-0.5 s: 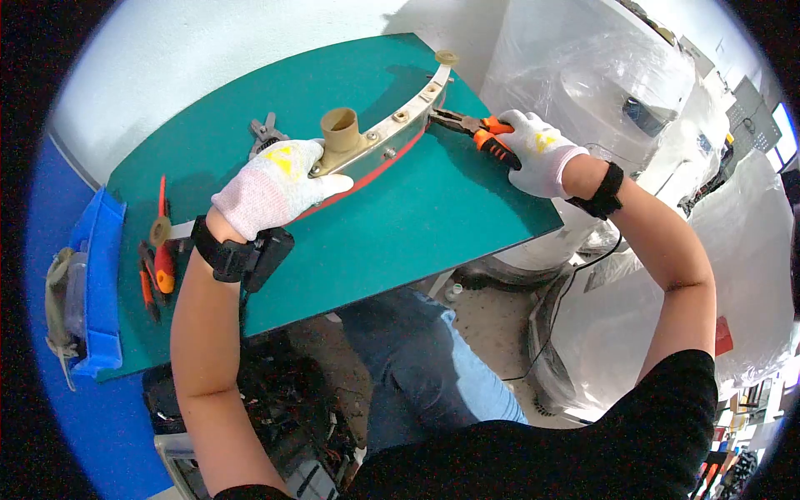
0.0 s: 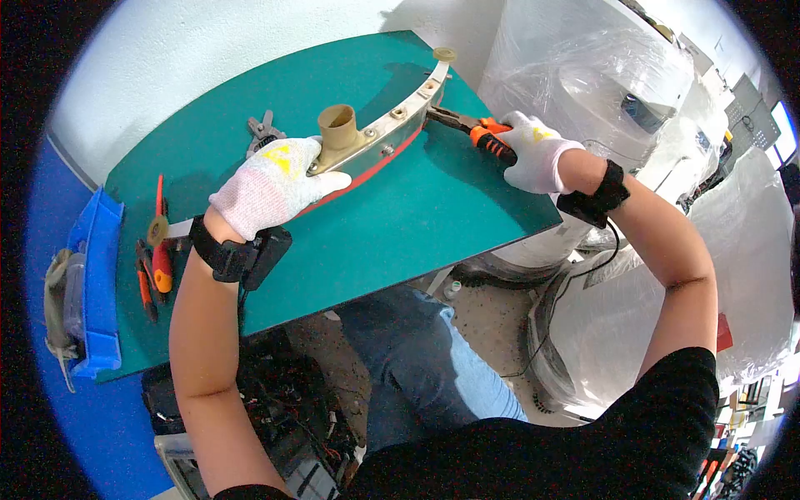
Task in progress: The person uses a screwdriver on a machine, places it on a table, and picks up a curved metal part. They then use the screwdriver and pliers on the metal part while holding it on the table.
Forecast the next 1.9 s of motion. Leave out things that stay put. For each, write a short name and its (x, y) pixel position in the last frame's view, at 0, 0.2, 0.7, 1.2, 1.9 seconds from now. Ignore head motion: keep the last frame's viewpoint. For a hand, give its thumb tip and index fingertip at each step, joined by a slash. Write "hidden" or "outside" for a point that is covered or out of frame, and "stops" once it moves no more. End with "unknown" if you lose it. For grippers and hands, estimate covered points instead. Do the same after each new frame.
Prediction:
right hand: (513, 166)/(499, 138) (510, 169)/(493, 150) (520, 160)/(504, 137) (505, 169)/(499, 160) (499, 172)/(490, 160)

